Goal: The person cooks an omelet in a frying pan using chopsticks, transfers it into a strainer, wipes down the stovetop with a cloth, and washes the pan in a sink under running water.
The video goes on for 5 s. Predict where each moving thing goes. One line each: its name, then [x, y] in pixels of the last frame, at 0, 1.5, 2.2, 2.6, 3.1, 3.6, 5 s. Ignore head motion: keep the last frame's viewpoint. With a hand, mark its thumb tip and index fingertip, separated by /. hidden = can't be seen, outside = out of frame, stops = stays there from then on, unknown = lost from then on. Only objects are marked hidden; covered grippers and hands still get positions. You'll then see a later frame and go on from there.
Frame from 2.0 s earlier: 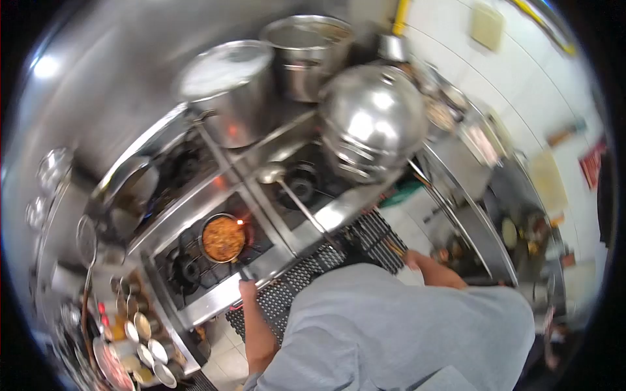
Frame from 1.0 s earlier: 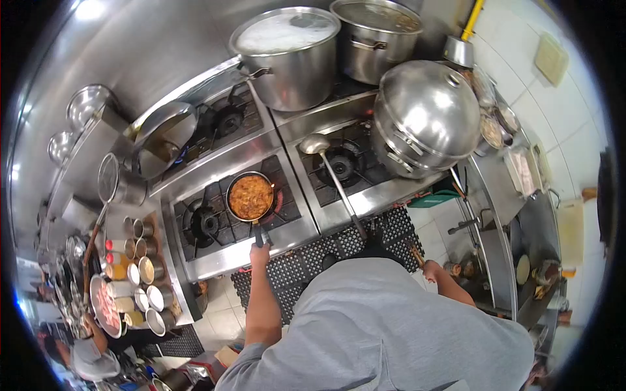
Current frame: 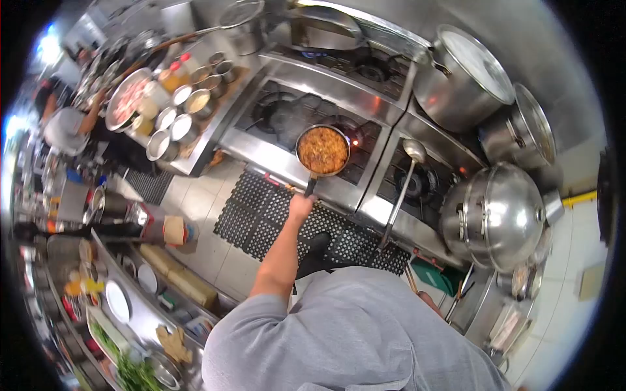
small black frying pan: [323, 152] [250, 275] [322, 193] [337, 141] [339, 136] stops
golden brown omelet: [323, 151] [250, 278] [325, 194] [338, 140] [344, 131] stops
long wooden chopstick: [410, 281] hidden hidden [400, 302] [396, 294] [391, 286] [389, 301]
long wooden chopstick: [413, 280] hidden hidden [404, 302] [400, 295] [395, 286] [392, 301]
left hand: [313, 197]/[308, 201] [279, 317]/[280, 323] [323, 245]/[320, 252] [320, 178]/[315, 185] [353, 177]/[353, 168] [368, 207]/[383, 212] [298, 171]/[292, 178]
right hand: [413, 296]/[413, 299] [403, 289]/[407, 290] [405, 313]/[405, 316] [394, 327]/[395, 329] [385, 318]/[384, 321] [387, 303]/[385, 305] [381, 316]/[381, 317]

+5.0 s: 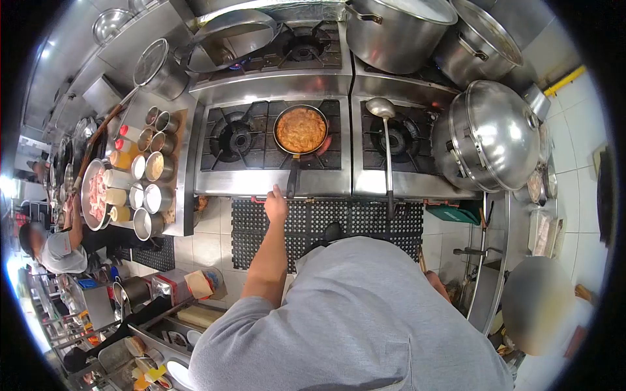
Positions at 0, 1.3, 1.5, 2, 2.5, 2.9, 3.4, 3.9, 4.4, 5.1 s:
golden brown omelet: [300, 130] [300, 130] [306, 124] [301, 127] [297, 128] [301, 124] [292, 132] [288, 134] [292, 133] [293, 130]
long wooden chopstick: [421, 260] [319, 143] [292, 166] [294, 160] [271, 154] [292, 151] [294, 159] stops
long wooden chopstick: [424, 259] [334, 124] [341, 129] [330, 113] [333, 125] [319, 104] [323, 114] stops
left hand: [278, 186]/[276, 193] [324, 179]/[324, 182] [283, 188]/[282, 189] [281, 179]/[281, 173] [254, 166]/[252, 169] [285, 160]/[284, 158] [279, 173]/[279, 175] [282, 168]/[281, 170] [283, 176]/[282, 176] [287, 171]/[286, 165]
right hand: [420, 277]/[420, 279] [339, 155]/[337, 156] [359, 142]/[356, 136] [348, 120]/[345, 115] [353, 131]/[352, 130] [343, 113]/[338, 110] [343, 122]/[343, 119] [342, 119]/[335, 110] [336, 120]/[335, 117] [335, 119]/[331, 113]

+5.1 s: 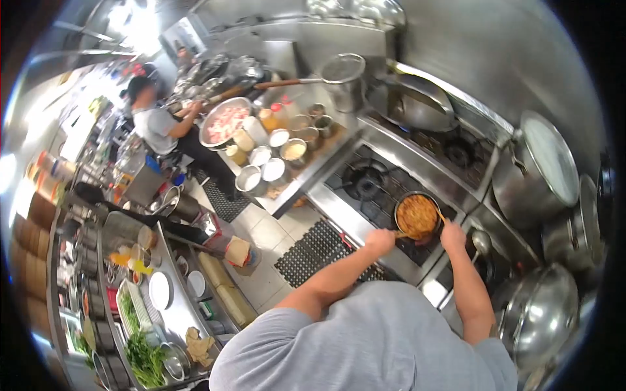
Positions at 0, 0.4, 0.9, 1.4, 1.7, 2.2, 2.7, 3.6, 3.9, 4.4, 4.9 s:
long wooden chopstick: [404, 235] [392, 231] [404, 234] [390, 230] [396, 226] [397, 232] [403, 236] [401, 237] [393, 233] [398, 239] [397, 236]
long wooden chopstick: [441, 216] [442, 229] [443, 213] [442, 226] [442, 218] [441, 220] [443, 218] [441, 222] [441, 231] [441, 224] [443, 224]
left hand: [390, 241]/[392, 235] [376, 231]/[374, 232] [391, 238]/[391, 237] [374, 230]/[371, 232] [385, 232]/[384, 231] [383, 236]/[382, 234] [388, 242]/[386, 240] [387, 242]/[385, 241] [378, 236]/[376, 235] [384, 245]/[383, 242] [382, 242]/[380, 241]
right hand: [448, 229]/[448, 223] [450, 243]/[451, 241] [452, 228]/[451, 224] [448, 243]/[450, 241] [451, 234]/[451, 228] [448, 234]/[449, 232] [447, 230]/[447, 232] [448, 239]/[448, 237] [447, 250]/[448, 247] [447, 244]/[449, 238] [449, 245]/[450, 242]

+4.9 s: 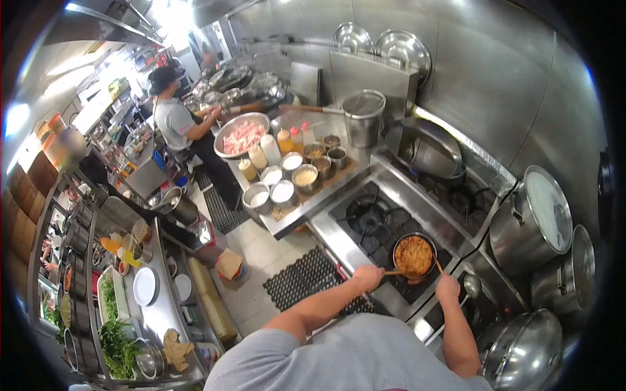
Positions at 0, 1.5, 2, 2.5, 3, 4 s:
small black frying pan: [414, 255] [414, 256] [406, 256] [339, 294] [266, 323] [275, 307]
golden brown omelet: [414, 255] [414, 255] [407, 256] [338, 298] [263, 329] [274, 313]
long wooden chopstick: [394, 273] [449, 344] [434, 361] [415, 378] outside hidden
long wooden chopstick: [439, 266] [454, 343] [438, 360] [419, 378] outside hidden
left hand: [379, 276]/[378, 275] [383, 291]/[381, 286] [384, 294]/[379, 296] [321, 339]/[313, 340] [267, 358]/[265, 363] [279, 344]/[276, 350]
right hand: [442, 286]/[444, 283] [440, 365]/[439, 368] [442, 361]/[440, 363] [433, 367]/[431, 370] [409, 370]/[408, 373] [429, 373]/[427, 376]

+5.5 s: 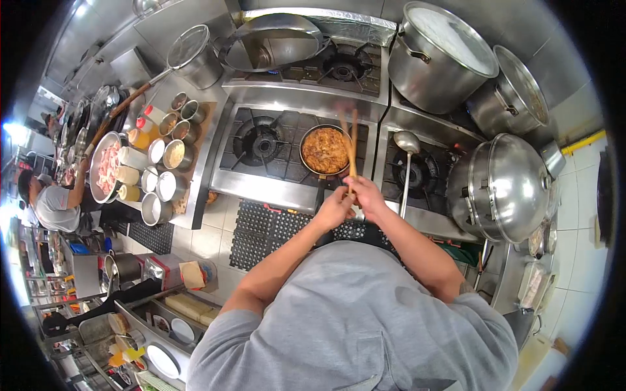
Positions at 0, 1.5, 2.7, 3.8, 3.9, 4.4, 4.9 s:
long wooden chopstick: [347, 149] [313, 176] [318, 179] [305, 176] [291, 171] [323, 177] [298, 173]
left hand: [352, 195]/[354, 195] [297, 183]/[297, 183] [301, 187]/[299, 188] [286, 183]/[285, 185] [276, 178]/[275, 180] [311, 186]/[309, 188] [280, 183]/[279, 187]
right hand: [350, 178]/[344, 183] [367, 154]/[363, 149] [372, 154]/[370, 151] [373, 161]/[373, 160] [378, 162]/[376, 159] [366, 146]/[364, 143] [378, 156]/[375, 154]

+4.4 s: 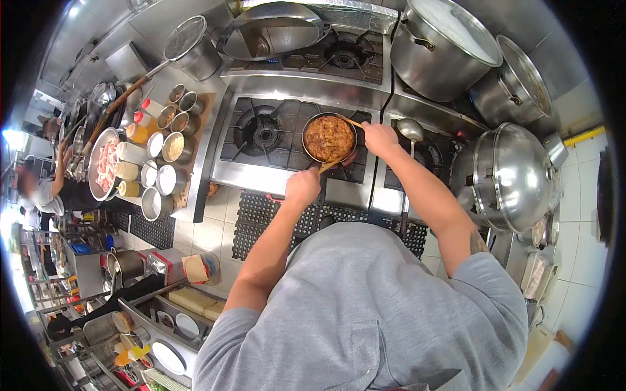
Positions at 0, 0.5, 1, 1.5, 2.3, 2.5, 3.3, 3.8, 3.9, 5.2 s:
long wooden chopstick: [328, 165] [302, 162] [313, 167] [333, 168] [316, 168] [308, 166] [352, 147] [395, 175] [399, 183] [437, 240]
long wooden chopstick: [354, 123] [364, 134] [366, 132] [361, 130] [364, 143] [368, 142] [353, 128] [399, 173] [403, 180] [439, 237]
left hand: [316, 175]/[313, 176] [284, 172]/[282, 176] [297, 177]/[294, 180] [318, 177]/[315, 181] [298, 175]/[296, 177] [293, 173]/[290, 177] [341, 170]/[339, 172] [328, 191]/[321, 191] [304, 188]/[298, 184] [286, 208]/[290, 208]
right hand: [371, 133]/[369, 130] [383, 143]/[380, 142] [387, 146]/[383, 141] [376, 144]/[375, 141] [381, 158]/[380, 156] [387, 155]/[385, 152] [355, 162]/[356, 168] [395, 203]/[395, 209] [400, 209]/[401, 217] [439, 260]/[442, 266]

